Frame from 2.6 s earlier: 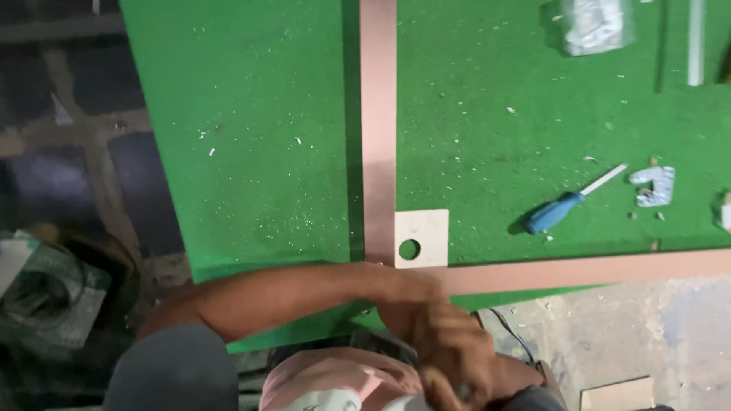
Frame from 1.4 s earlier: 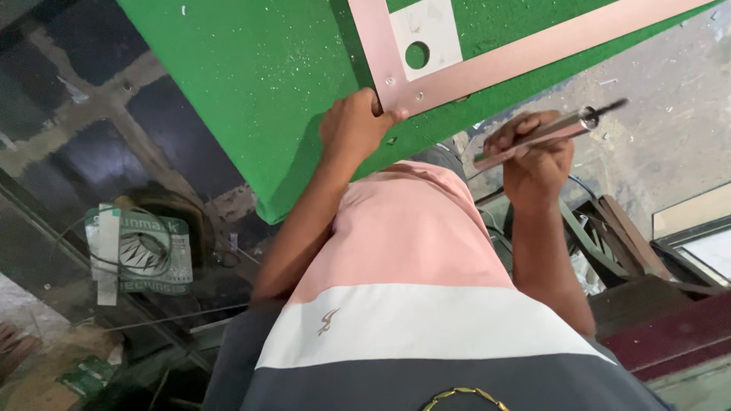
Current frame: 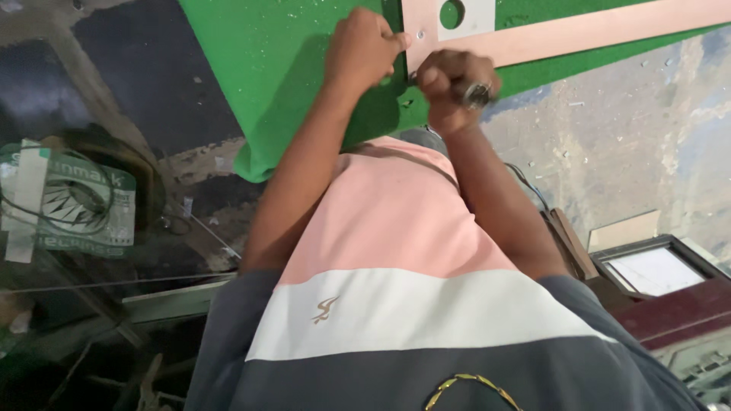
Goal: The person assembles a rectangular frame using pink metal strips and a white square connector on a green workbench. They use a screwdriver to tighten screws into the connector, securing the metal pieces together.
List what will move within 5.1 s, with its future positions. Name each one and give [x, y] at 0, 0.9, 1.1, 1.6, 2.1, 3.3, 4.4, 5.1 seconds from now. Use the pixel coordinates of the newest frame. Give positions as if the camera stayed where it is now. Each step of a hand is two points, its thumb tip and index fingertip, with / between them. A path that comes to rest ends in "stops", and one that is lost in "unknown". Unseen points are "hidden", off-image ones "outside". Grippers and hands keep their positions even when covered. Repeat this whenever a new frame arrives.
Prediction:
silver cylindrical screwdriver: [471, 91] [554, 131] [560, 155] [565, 199] [619, 180] outside outside outside
pink metal frame: [640, 22] [640, 22] [640, 22] [640, 22] [640, 22] [640, 22] [635, 3] outside
left hand: [410, 36]/[392, 56] [422, 60]/[393, 66] [414, 58]/[393, 70] [439, 132]/[428, 134] [485, 147]/[466, 130] [595, 73]/[557, 79] outside outside
right hand: [435, 67]/[441, 76] [515, 81]/[519, 92] [517, 116]/[517, 128] [517, 167]/[528, 169] [557, 135]/[556, 144] outside outside outside

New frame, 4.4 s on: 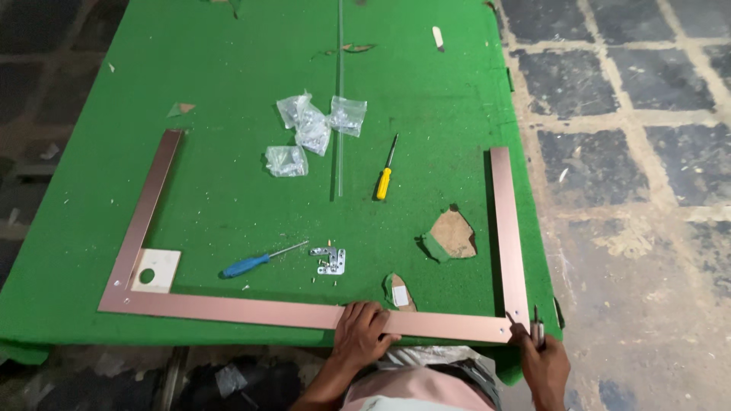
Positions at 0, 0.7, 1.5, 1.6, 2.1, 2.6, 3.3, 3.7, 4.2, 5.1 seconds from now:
silver cylindrical screwdriver: [537, 336] [535, 298] [536, 297] [534, 299] [544, 305] [466, 254] [444, 265] [412, 205] stops
white square plate with a hole: [155, 271] [155, 271] [155, 271] [155, 271] [155, 271] hidden hidden [160, 249] [266, 258] [461, 273]
pink metal frame: [303, 316] [308, 307] [302, 304] [301, 304] [300, 301] [299, 289] [312, 312] [312, 312] [312, 312] [307, 320]
left hand: [397, 340]/[385, 315] [420, 320]/[392, 289] [425, 319]/[395, 289] [425, 319]/[395, 289] [429, 316]/[399, 288] [437, 312]/[406, 280] unknown
right hand: [518, 331]/[529, 349] [511, 312]/[524, 313] [517, 310]/[523, 309] [516, 312]/[524, 309] [526, 306]/[529, 302] [474, 252]/[466, 236] [487, 281]/[489, 268] [498, 323]/[506, 312] [443, 274]/[446, 261] [485, 339]/[483, 301]

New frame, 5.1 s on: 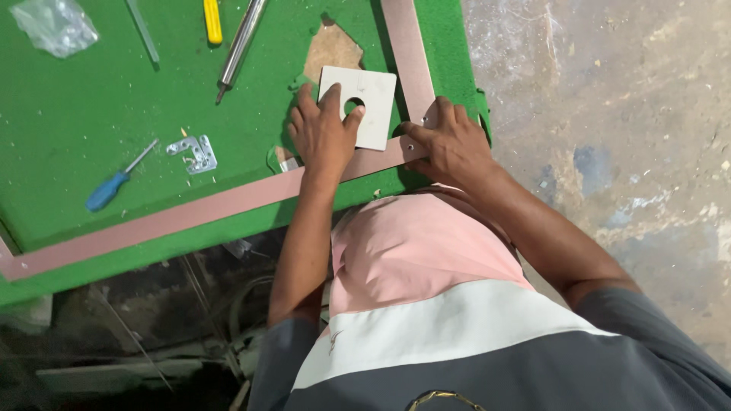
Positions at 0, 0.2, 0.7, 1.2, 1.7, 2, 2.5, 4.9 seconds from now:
white square plate with a hole: [358, 107] [359, 104] [350, 91] [373, 102] [373, 101] [380, 102] [396, 101] [382, 118]
pink metal frame: [228, 203] [229, 201] [317, 153] [334, 143] [341, 145] [281, 168] [214, 210] [440, 131]
left hand: [360, 113]/[336, 85] [364, 104]/[334, 77] [333, 90]/[305, 66] [365, 103]/[341, 74] [369, 107]/[348, 76] [379, 111]/[355, 78] [403, 120]/[382, 89] [450, 145]/[407, 132]
right hand: [412, 171]/[403, 128] [410, 168]/[403, 129] [384, 162]/[383, 122] [384, 158]/[383, 119] [384, 157]/[384, 119] [393, 159]/[394, 122] [423, 168]/[434, 125] unknown

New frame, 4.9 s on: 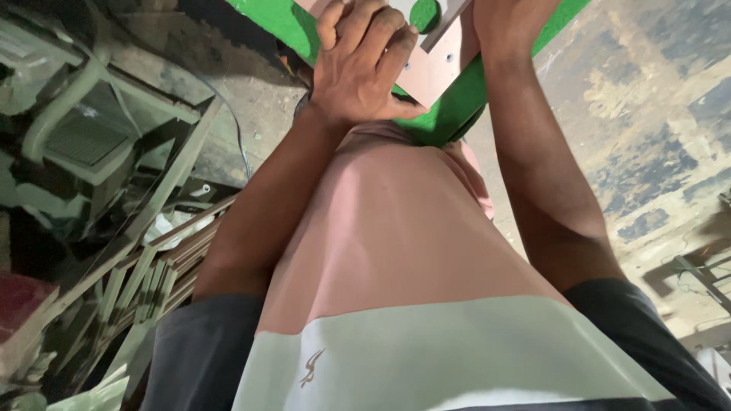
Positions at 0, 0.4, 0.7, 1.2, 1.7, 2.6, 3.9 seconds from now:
pink metal frame: [428, 74] outside outside outside outside stops
left hand: [418, 95]/[404, 34] [422, 97]/[410, 26] [428, 97]/[415, 21] [421, 60]/[417, 9] [433, 93]/[412, 11] [428, 94]/[410, 19] [433, 90]/[413, 28]

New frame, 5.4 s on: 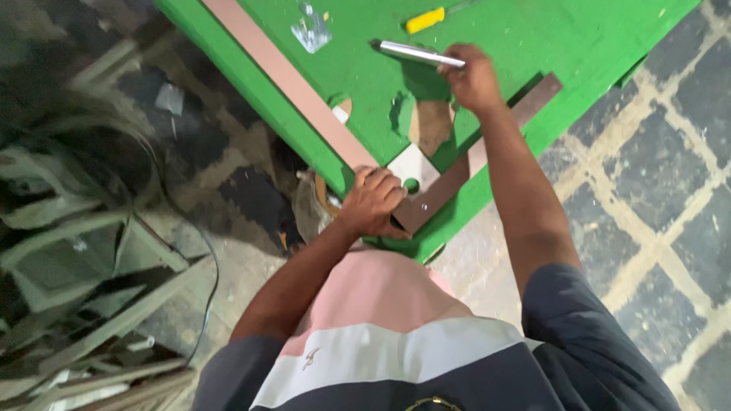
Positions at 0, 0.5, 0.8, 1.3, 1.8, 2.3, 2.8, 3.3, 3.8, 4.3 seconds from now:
silver cylindrical screwdriver: [420, 54] [476, 205] [460, 210] [453, 209] [430, 210] [425, 206] [440, 211] [433, 209] stops
right hand: [440, 64]/[444, 51] [529, 190]/[519, 188] [506, 203]/[494, 202] [492, 205]/[484, 200] [431, 218]/[423, 206] [433, 219]/[439, 198] [432, 199]/[430, 197] [432, 208]/[448, 199] [441, 213]/[433, 189] [420, 199]/[435, 199]

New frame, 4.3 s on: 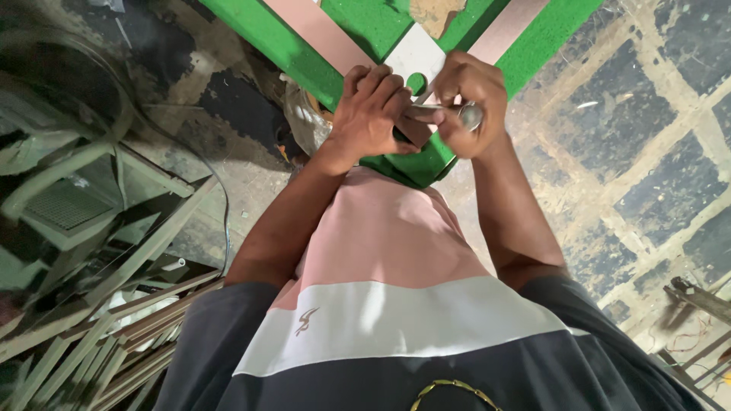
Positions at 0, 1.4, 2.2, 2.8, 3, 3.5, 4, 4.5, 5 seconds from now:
silver cylindrical screwdriver: [443, 115] [429, 109] [433, 108] [426, 106] [432, 108] [431, 112] [436, 111] [483, 94] [440, 140]
pink metal frame: [297, 14] [297, 14] [297, 14] [297, 14] [297, 14] [297, 14] [297, 14] [297, 14] [341, 1]
left hand: [413, 149]/[406, 90] [411, 147]/[406, 88] [412, 145]/[405, 90] [410, 143]/[405, 88] [410, 144]/[405, 89] [411, 140]/[406, 84] [408, 145]/[402, 84] [407, 147]/[402, 89] [403, 155]/[409, 116]
right hand: [425, 103]/[446, 99] [429, 134]/[444, 113] [446, 116]/[425, 89] [440, 109]/[427, 78] [432, 118]/[448, 90] [423, 98]/[427, 99] [412, 87]/[422, 96] [455, 93]/[465, 101] [415, 144]/[422, 146]

